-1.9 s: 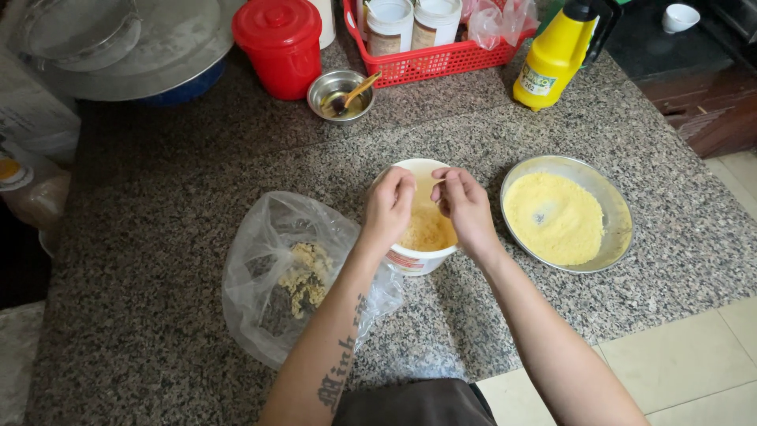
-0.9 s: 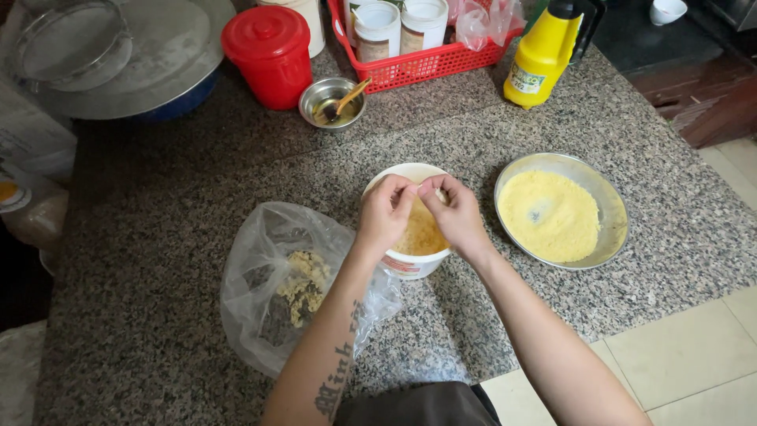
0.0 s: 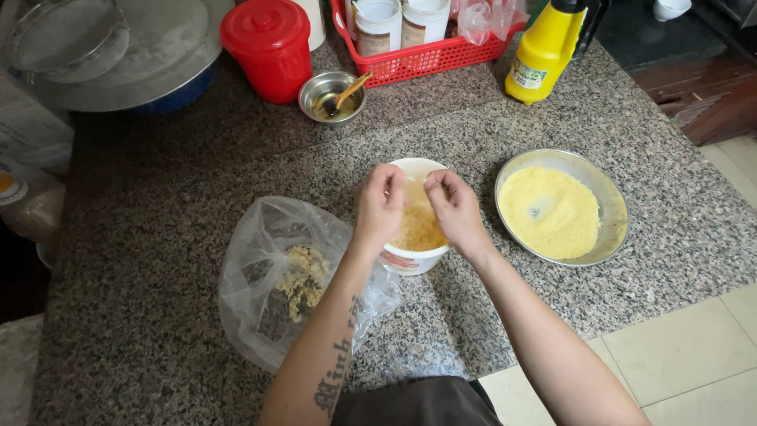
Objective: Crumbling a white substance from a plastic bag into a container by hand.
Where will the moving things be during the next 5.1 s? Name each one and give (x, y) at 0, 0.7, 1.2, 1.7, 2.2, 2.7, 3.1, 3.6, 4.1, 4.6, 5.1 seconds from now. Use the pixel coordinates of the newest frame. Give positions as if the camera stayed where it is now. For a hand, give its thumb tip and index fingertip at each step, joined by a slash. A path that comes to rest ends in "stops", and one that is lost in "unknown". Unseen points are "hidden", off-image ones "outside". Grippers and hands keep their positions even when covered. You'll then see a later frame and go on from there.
white crumbly food piece: (421, 180) (427, 181) (424, 183) (423, 181) (437, 188) (420, 189) (420, 185) (419, 184) (431, 179) (427, 183) (428, 187)
left hand: (401, 176)/(404, 180) (415, 188)/(418, 178) (410, 181)/(413, 181) (408, 182)/(410, 183) (413, 184)/(415, 186) (417, 190)/(415, 194) (416, 189)/(414, 190) (418, 188)/(415, 191) (400, 179)/(400, 183) (407, 183)/(407, 185) (412, 186)/(411, 188)
right hand: (429, 183)/(424, 188) (438, 185)/(428, 170) (435, 190)/(424, 175) (430, 180)/(424, 186) (423, 187)/(427, 178) (426, 187)/(420, 191) (421, 189)/(420, 192) (425, 184)/(422, 191) (441, 176)/(434, 182) stops

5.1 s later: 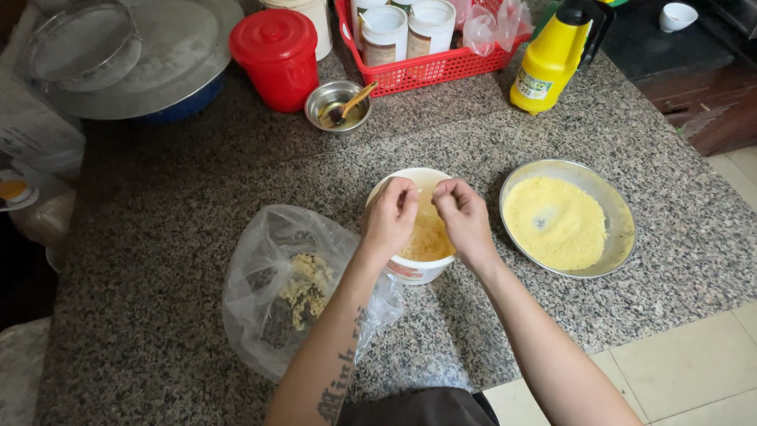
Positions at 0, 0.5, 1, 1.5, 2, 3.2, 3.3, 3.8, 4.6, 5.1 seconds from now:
left hand: (415, 195)/(414, 197) (411, 194)/(410, 195) (419, 200)/(418, 202) (412, 196)/(413, 197) (412, 197)/(414, 199) (421, 200)/(421, 199) (428, 210)/(427, 195) (421, 195)/(424, 193) (408, 187)/(408, 190) (416, 190)/(418, 191)
right hand: (439, 193)/(432, 195) (436, 194)/(430, 200) (427, 197)/(423, 201) (422, 198)/(422, 204) (429, 197)/(426, 203) (452, 177)/(426, 192) (460, 172)/(429, 182) (430, 194)/(423, 191) (432, 187)/(427, 194) (427, 196)/(425, 193)

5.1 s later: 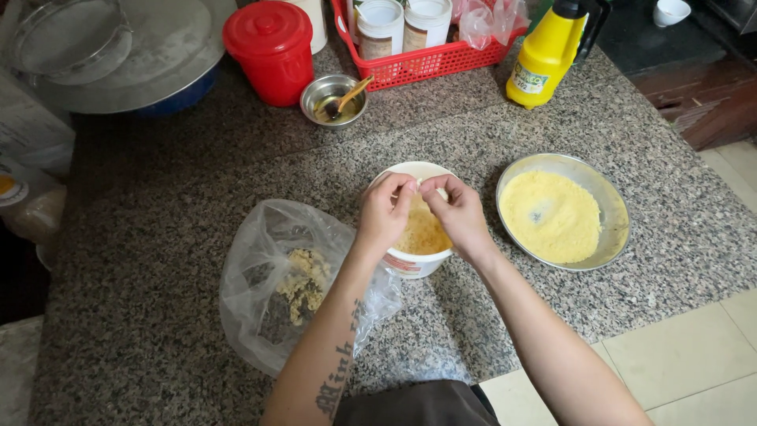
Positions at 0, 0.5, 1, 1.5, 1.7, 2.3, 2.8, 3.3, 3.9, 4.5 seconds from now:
white crumbly food piece: (419, 183) (435, 180) (419, 188) (431, 182) (423, 187) (423, 183) (437, 197) (433, 185) (439, 184) (428, 187)
left hand: (413, 184)/(415, 185) (390, 178)/(394, 182) (415, 188)/(413, 189) (423, 190)/(417, 189) (416, 190)/(414, 191) (419, 190)/(417, 190) (431, 200)/(424, 191) (408, 182)/(410, 186) (403, 180)/(406, 183) (400, 179)/(403, 181)
right hand: (425, 189)/(422, 187) (439, 180)/(436, 179) (423, 190)/(422, 190) (437, 182)/(432, 186) (430, 188)/(428, 190) (427, 189)/(425, 188) (448, 176)/(431, 169) (440, 185)/(432, 170) (449, 183)/(440, 170) (429, 187)/(422, 189)

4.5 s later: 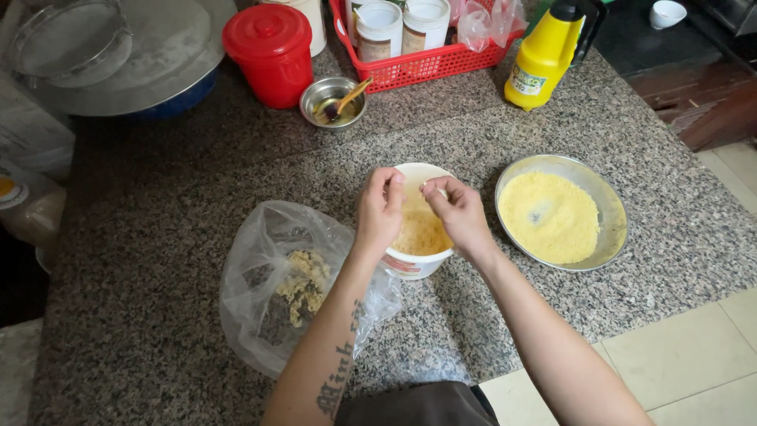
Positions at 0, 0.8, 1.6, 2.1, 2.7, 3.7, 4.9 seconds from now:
white crumbly food piece: (426, 187) (421, 187) (419, 188) (435, 178) (431, 183) (432, 180) (441, 186)
left hand: (398, 179)/(401, 181) (413, 190)/(412, 191) (415, 193)/(412, 196) (401, 183)/(403, 186) (403, 185)/(401, 186) (407, 183)/(406, 186) (427, 194)/(425, 192)
right hand: (427, 187)/(420, 189) (423, 190)/(422, 190) (421, 194)/(420, 193) (443, 180)/(436, 185) (439, 181)/(433, 189) (439, 180)/(432, 187) (441, 189)/(436, 177)

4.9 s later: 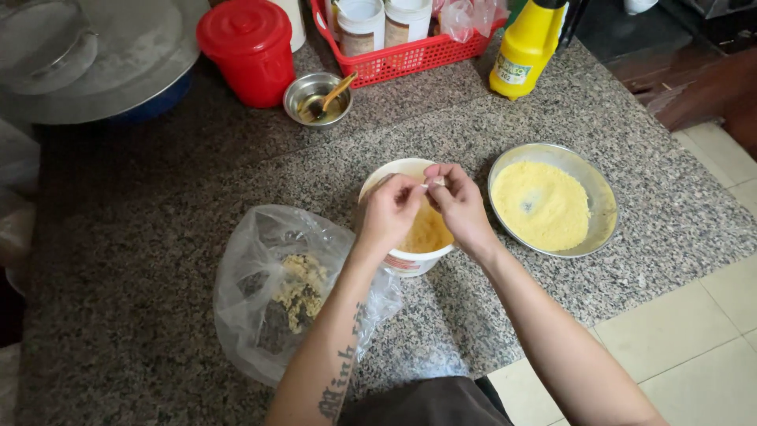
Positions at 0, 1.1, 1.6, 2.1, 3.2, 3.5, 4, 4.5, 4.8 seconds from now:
white crumbly food piece: (433, 182) (413, 184) (429, 179) (425, 177) (433, 191) (418, 185) (418, 186) (413, 184) (420, 179)
left hand: (418, 191)/(417, 189) (410, 189)/(408, 191) (412, 185)/(406, 187) (393, 180)/(396, 180) (417, 190)/(418, 190) (414, 192)/(416, 187) (412, 188)/(413, 190) (409, 186)/(409, 185) (403, 181)/(404, 183)
right hand: (432, 185)/(427, 174) (415, 192)/(414, 191) (437, 174)/(430, 179) (432, 179)/(424, 182) (462, 163)/(435, 160) (419, 188)/(415, 166) (424, 189)/(412, 168) (420, 189)/(416, 186) (424, 181)/(420, 183)

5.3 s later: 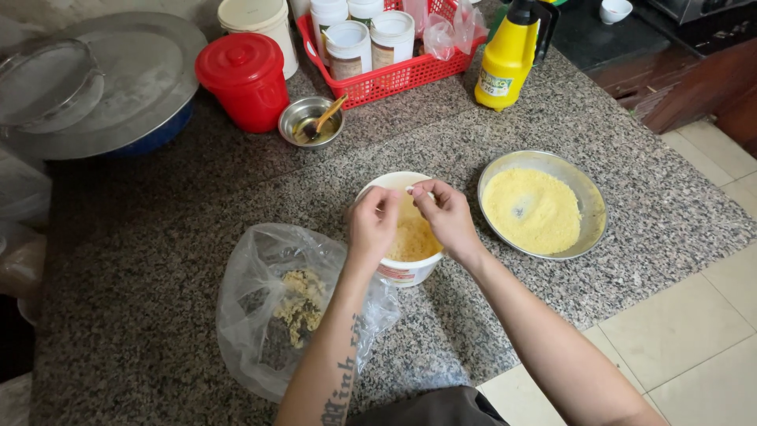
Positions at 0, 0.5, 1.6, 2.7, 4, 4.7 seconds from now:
right hand: (414, 190)/(410, 192) (406, 202)/(403, 201) (419, 188)/(417, 189) (402, 205)/(399, 200) (415, 197)/(405, 186) (409, 190)/(408, 194)

